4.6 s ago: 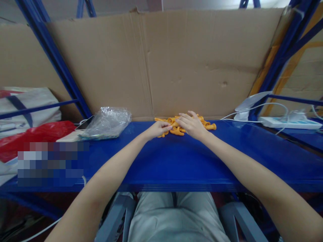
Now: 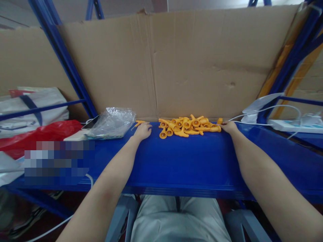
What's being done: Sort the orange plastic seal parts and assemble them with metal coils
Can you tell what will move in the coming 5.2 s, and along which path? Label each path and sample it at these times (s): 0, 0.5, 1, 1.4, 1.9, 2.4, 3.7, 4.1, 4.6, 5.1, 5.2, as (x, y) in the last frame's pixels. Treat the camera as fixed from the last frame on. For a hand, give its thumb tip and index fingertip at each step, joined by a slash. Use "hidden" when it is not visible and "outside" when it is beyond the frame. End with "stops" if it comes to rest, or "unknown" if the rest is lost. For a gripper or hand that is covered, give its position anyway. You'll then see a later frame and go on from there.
orange plastic sleeve: (220, 122) (210, 119) stops
left hand: (149, 129)/(152, 126) (150, 129)/(153, 127) (151, 129)/(155, 127) (154, 129)/(158, 128) (159, 127)/(159, 131) (162, 128)/(159, 133) (176, 132)/(175, 132) (176, 132)/(174, 132) (174, 134)/(173, 134) (175, 130)/(174, 130) (174, 130)/(174, 131)
right hand: (216, 124)/(218, 126) (209, 122)/(211, 122) unknown

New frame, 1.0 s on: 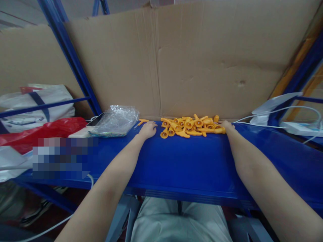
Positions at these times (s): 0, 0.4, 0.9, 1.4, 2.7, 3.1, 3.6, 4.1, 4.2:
left hand: (154, 128)/(158, 126) (157, 128)/(161, 127) (162, 126)/(162, 130) (166, 127)/(162, 133) (179, 132)/(179, 132) (180, 132)/(178, 132) (178, 134)/(177, 134) (179, 130)/(178, 130) (178, 130)/(177, 130)

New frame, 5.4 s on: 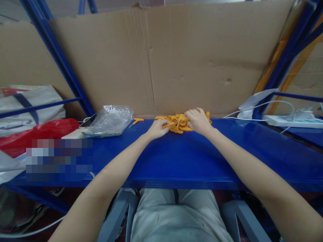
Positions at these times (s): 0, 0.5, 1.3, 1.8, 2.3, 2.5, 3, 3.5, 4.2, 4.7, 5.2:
orange T-handle with metal coil: (169, 124) (139, 116) (141, 122) (142, 122) (143, 121) (144, 122) (143, 122) stops
orange plastic sleeve: (186, 119) (213, 114) (216, 116) (215, 115) (213, 116) stops
assembled orange corkscrew: hidden hidden hidden hidden hidden hidden hidden hidden (200, 118) (201, 116) (197, 103)
left hand: (168, 127)/(169, 128) (139, 119)/(143, 115) (142, 126)/(143, 122) (140, 126)/(142, 125) (144, 124)/(147, 122) (146, 125)/(149, 124) (152, 123)/(156, 123) (157, 124)/(161, 124) (158, 124)/(162, 124) (159, 124)/(163, 125) (158, 119)/(162, 112)
right hand: (188, 120)/(183, 117) (207, 115)/(209, 113) (212, 116)/(214, 116) (213, 116)/(215, 116) (211, 118)/(212, 117) (212, 119)/(212, 118) (212, 119)/(212, 118) (214, 120)/(214, 119) (203, 121)/(203, 121) (203, 117)/(202, 114) (200, 107)/(199, 104)

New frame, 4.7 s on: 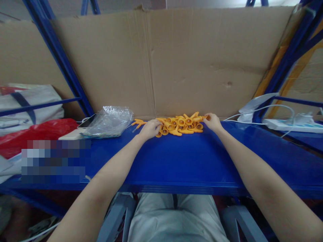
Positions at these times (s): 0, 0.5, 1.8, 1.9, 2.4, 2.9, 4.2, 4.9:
orange plastic sleeve: hidden hidden hidden hidden hidden hidden (178, 123) (201, 114)
assembled orange corkscrew: (201, 118) (197, 105) hidden hidden hidden hidden hidden hidden
left hand: (158, 126)/(163, 127) (158, 121)/(162, 114) (171, 127)/(171, 127) (171, 127)/(171, 128) (176, 125)/(171, 130) (173, 129)/(169, 133) (175, 126)/(171, 131) (170, 120)/(170, 125)
right hand: (203, 119)/(202, 116) (200, 109)/(199, 106) (176, 126)/(176, 124) (177, 126)/(176, 124) (181, 120)/(177, 123) (177, 128)/(175, 124) (180, 121)/(176, 123) (200, 116)/(200, 114)

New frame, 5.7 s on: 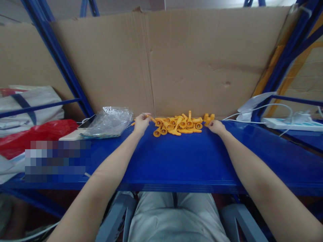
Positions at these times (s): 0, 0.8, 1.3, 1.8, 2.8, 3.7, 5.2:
orange T-handle with metal coil: (149, 118) (138, 121) (137, 123) (138, 123) hidden hidden hidden
assembled orange corkscrew: hidden hidden hidden hidden (195, 122) (190, 114) (186, 104)
left hand: (151, 116)/(152, 114) (141, 128)/(140, 123) (138, 130)/(140, 125) (138, 128)/(142, 125) (144, 125)/(147, 120) (145, 125)/(147, 120) (156, 118)/(161, 108)
right hand: (208, 125)/(207, 126) (205, 126)/(203, 125) (205, 126)/(204, 125) (206, 126)/(205, 125) (196, 124)/(197, 123) (199, 120)/(193, 118) (196, 104)/(190, 103)

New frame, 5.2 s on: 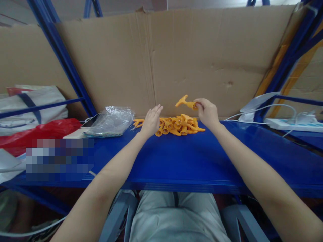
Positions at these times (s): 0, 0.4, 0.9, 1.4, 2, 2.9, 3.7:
orange T-handle with metal coil: hidden hidden hidden (170, 124) (170, 127) (145, 117) (143, 120)
orange plastic sleeve: hidden hidden hidden (178, 122) (177, 125) (208, 117) (211, 119)
assembled orange corkscrew: (188, 104) (195, 139) stops
left hand: (157, 118)/(162, 107) (170, 124)/(172, 124) (172, 128)/(170, 130) (172, 125)/(172, 128) (172, 128)/(170, 130) (144, 119)/(147, 117) (146, 125)/(146, 122)
right hand: (197, 103)/(192, 102) (178, 117)/(178, 119) (177, 128)/(178, 127) (179, 123)/(178, 122) (177, 127)/(175, 127) (206, 117)/(207, 116) (207, 119)/(208, 118)

